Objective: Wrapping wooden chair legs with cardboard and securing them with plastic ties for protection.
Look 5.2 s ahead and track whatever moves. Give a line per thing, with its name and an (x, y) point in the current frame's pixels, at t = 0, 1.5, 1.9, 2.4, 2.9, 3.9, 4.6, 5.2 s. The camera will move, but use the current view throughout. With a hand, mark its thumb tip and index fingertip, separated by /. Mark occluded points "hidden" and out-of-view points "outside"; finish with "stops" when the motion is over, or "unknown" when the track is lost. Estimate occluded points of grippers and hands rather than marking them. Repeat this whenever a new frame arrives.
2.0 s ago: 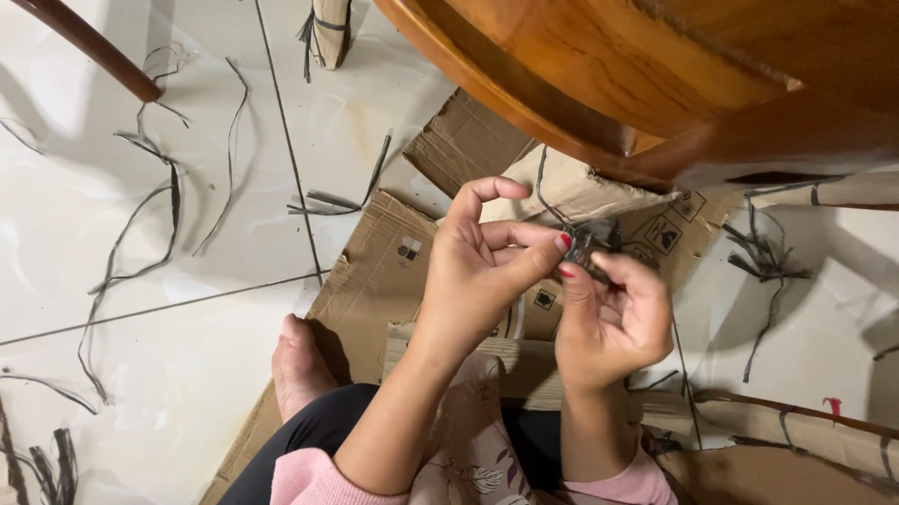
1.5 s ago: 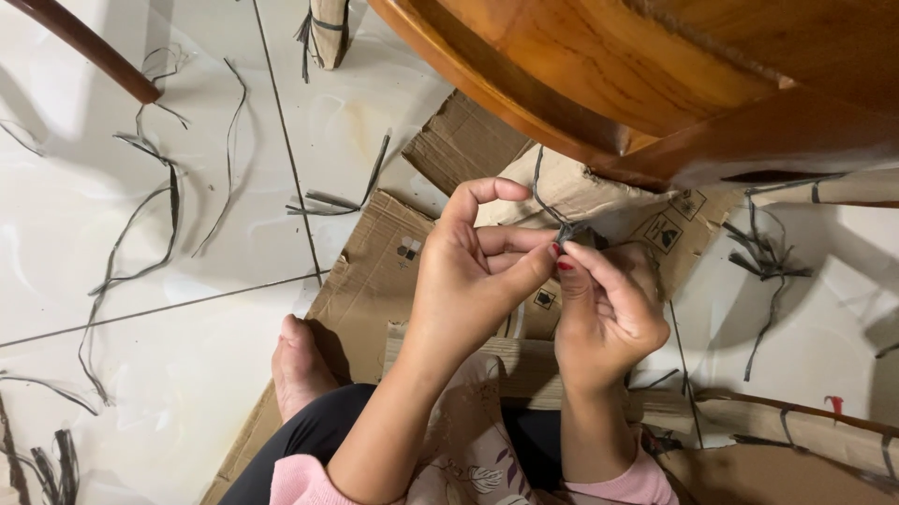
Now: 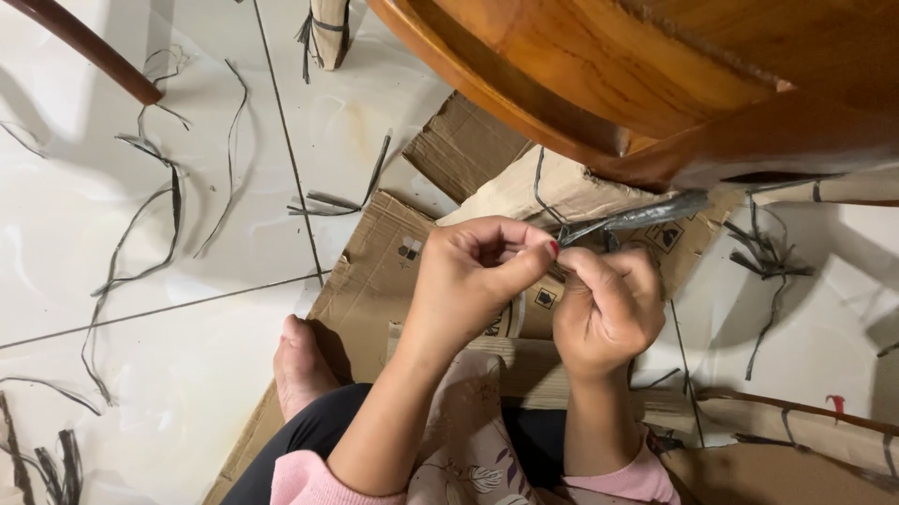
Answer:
long grey plastic tie: (573, 234) (561, 230) (568, 226) (585, 205) stops
left hand: (548, 256)/(546, 242) (541, 231)/(540, 224) (513, 201)/(517, 190) (488, 358)/(481, 352) (510, 361)/(512, 338) (510, 392)/(508, 381) (566, 436)/(587, 415) outside/(594, 432)
right hand: (577, 241)/(559, 259) (580, 252)/(593, 253) (636, 230)/(644, 217) (550, 306)/(542, 297) (640, 329)/(633, 319) (529, 327)/(522, 325) (608, 435)/(602, 424) outside

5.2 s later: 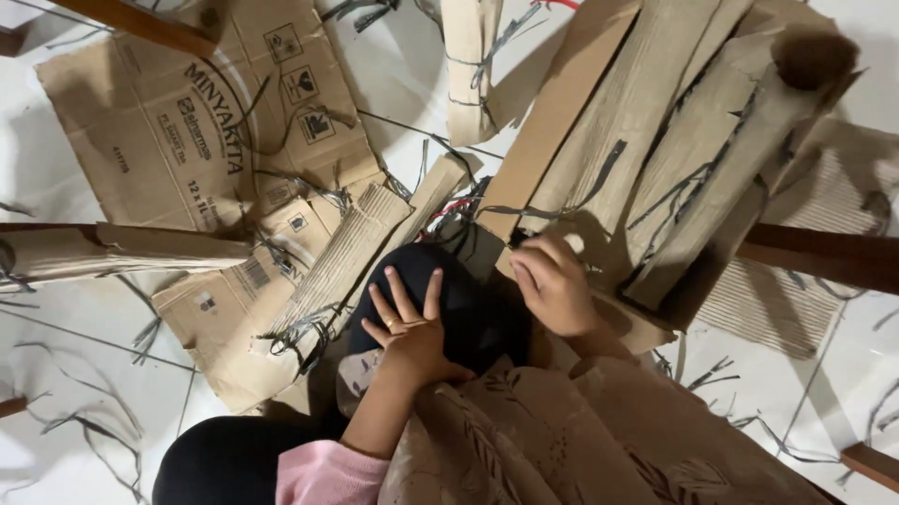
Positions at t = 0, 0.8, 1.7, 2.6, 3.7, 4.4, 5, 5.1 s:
bunch of grey and red plastic ties: (454, 213) (397, 178) (267, 206) (162, 268) (150, 304) stops
short grey plastic tie: hidden hidden hidden hidden (164, 288) (184, 245) (162, 257) (159, 252)
left hand: (467, 382)/(435, 272) (450, 373)/(400, 288) (262, 504)/(237, 422) (69, 309)/(109, 272) (126, 308)/(92, 277) (155, 254)/(108, 244) (77, 283)/(72, 236) (36, 283)/(78, 248)
right hand: (513, 260)/(508, 259) (402, 194)/(405, 191) (243, 223)/(254, 230) (216, 278)/(217, 250) (220, 172)/(228, 178) (229, 198)/(235, 182) (237, 200)/(229, 194) (234, 193)/(232, 184)

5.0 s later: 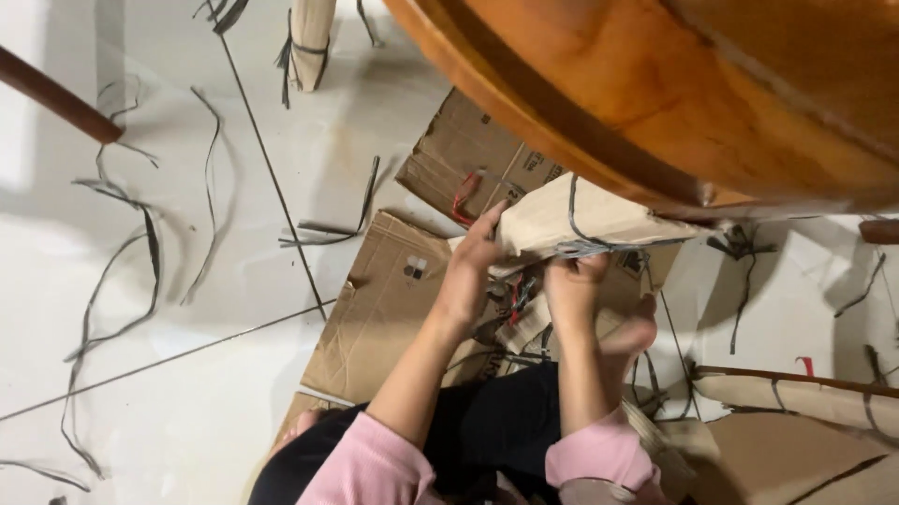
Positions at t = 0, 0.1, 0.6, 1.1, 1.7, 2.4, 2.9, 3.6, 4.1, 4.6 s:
short grey plastic tie: (499, 252) (500, 247) (471, 232) (502, 260) (502, 278) (520, 283) (493, 255) (479, 245) (487, 240) (504, 243)
left hand: (504, 248)/(508, 199) (490, 221)/(496, 206) (481, 235)/(503, 249) (482, 274)/(487, 274) (511, 293)/(518, 289) (514, 283)/(528, 290) (502, 256)/(482, 265) (453, 253)/(479, 259) (431, 184)/(457, 194) (451, 202)/(471, 210)
right hand: (560, 267)/(559, 257) (563, 260)/(564, 252) (562, 251)/(567, 259) (528, 269)/(523, 274) (524, 322)/(519, 311) (526, 303)/(529, 280) (512, 280)/(486, 284) (521, 281)/(517, 281) (500, 288)/(500, 294) (558, 262)/(561, 273)

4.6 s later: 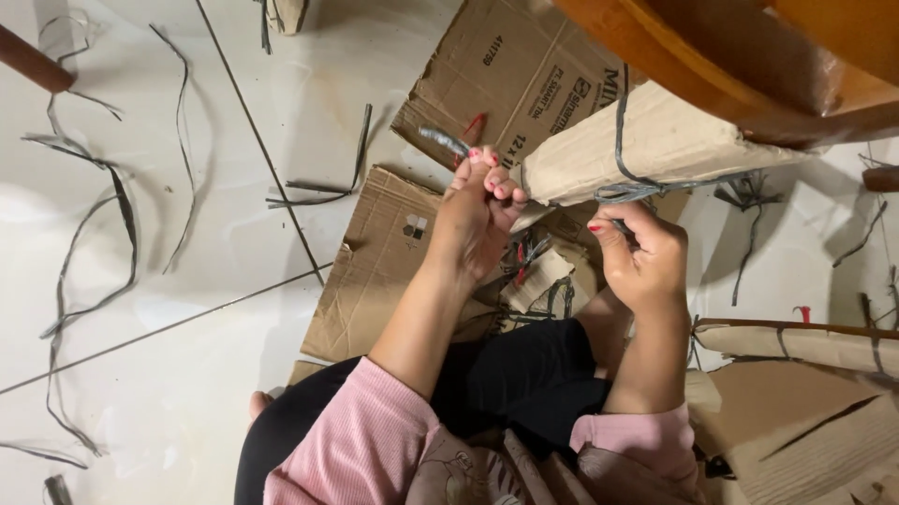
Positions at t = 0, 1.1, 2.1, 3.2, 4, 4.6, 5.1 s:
short grey plastic tie: (528, 194) (527, 201) (543, 214) (548, 212) (541, 210) (531, 209) (534, 200)
left hand: (468, 147)/(491, 156) (528, 208)/(535, 215) (543, 215)/(541, 214) (528, 225)/(531, 214) (540, 222)/(529, 215) (507, 216)/(512, 216) (483, 238)/(472, 217)
right hand: (590, 215)/(591, 228) (569, 188)/(566, 191) (553, 237)/(557, 229) (534, 214)/(554, 211) (546, 235)/(546, 214) (587, 186)/(584, 194) (575, 211)/(591, 193)

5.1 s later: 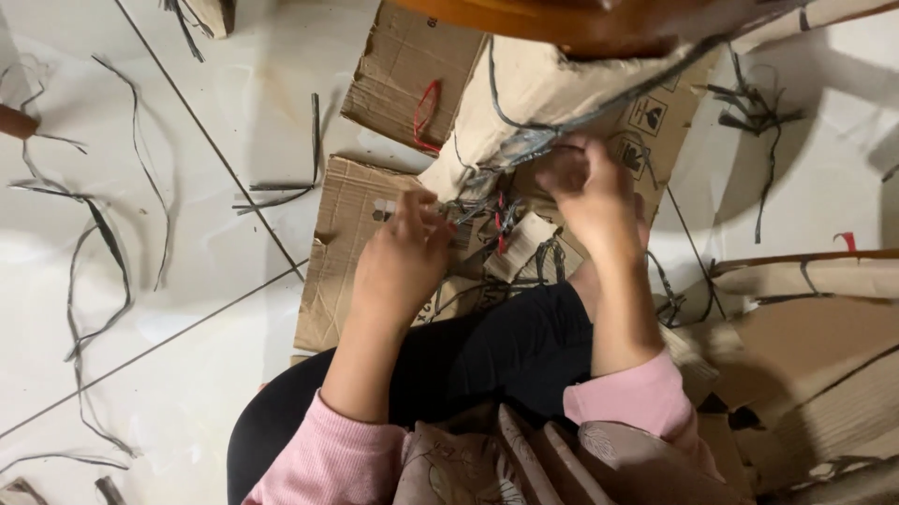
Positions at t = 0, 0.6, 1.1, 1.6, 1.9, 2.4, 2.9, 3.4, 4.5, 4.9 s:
short dark grey plastic tie: hidden (478, 259) (521, 244) (504, 219) (503, 220) (474, 207) (446, 152) (478, 216) (477, 204) (476, 213)
left hand: (444, 227)/(432, 208) (498, 334)/(474, 306) (518, 262)/(518, 217) (459, 245)/(460, 254) (430, 237)/(432, 236) (423, 146)/(413, 66) (422, 154)/(425, 148) (470, 236)/(462, 227) (472, 219)/(463, 213) (466, 221)/(467, 203)
right hand: (543, 178)/(558, 155) (515, 217)/(529, 214) (545, 261)/(533, 243) (576, 188)/(571, 192) (579, 202)/(574, 200) (546, 112)/(546, 104) (513, 142)/(520, 132) (514, 239)/(508, 228) (481, 216)/(485, 203) (486, 234)/(492, 223)

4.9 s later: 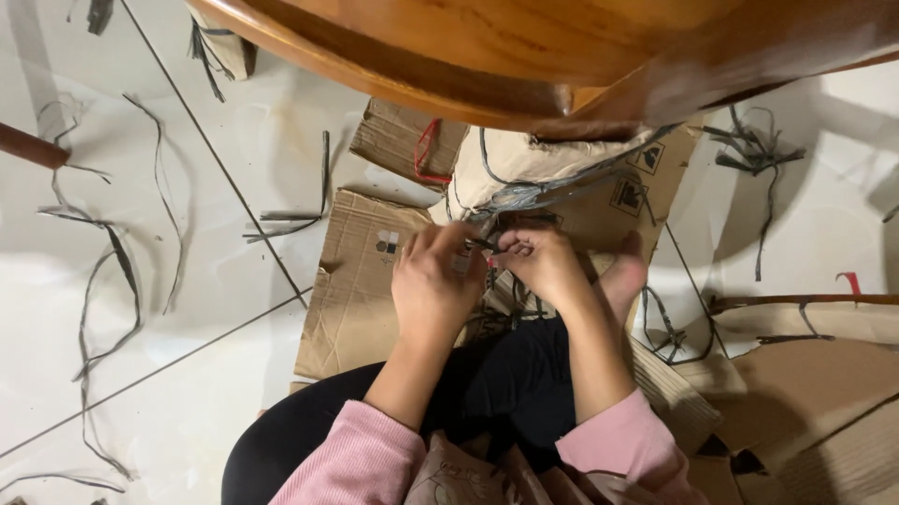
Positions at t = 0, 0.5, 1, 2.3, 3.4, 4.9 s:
short dark grey plastic tie: (485, 244) (483, 240) (482, 245) (467, 226) (503, 238) (494, 228)
left hand: (472, 254)/(473, 237) (482, 247)/(475, 269) (499, 259)/(487, 243) (459, 226)/(475, 251) (497, 233)/(493, 232) (486, 236)/(488, 234)
right hand: (495, 263)/(501, 252) (497, 247)/(492, 232) (484, 247)/(483, 240) (504, 198)/(505, 200) (514, 264)/(512, 273) (496, 229)/(506, 217)

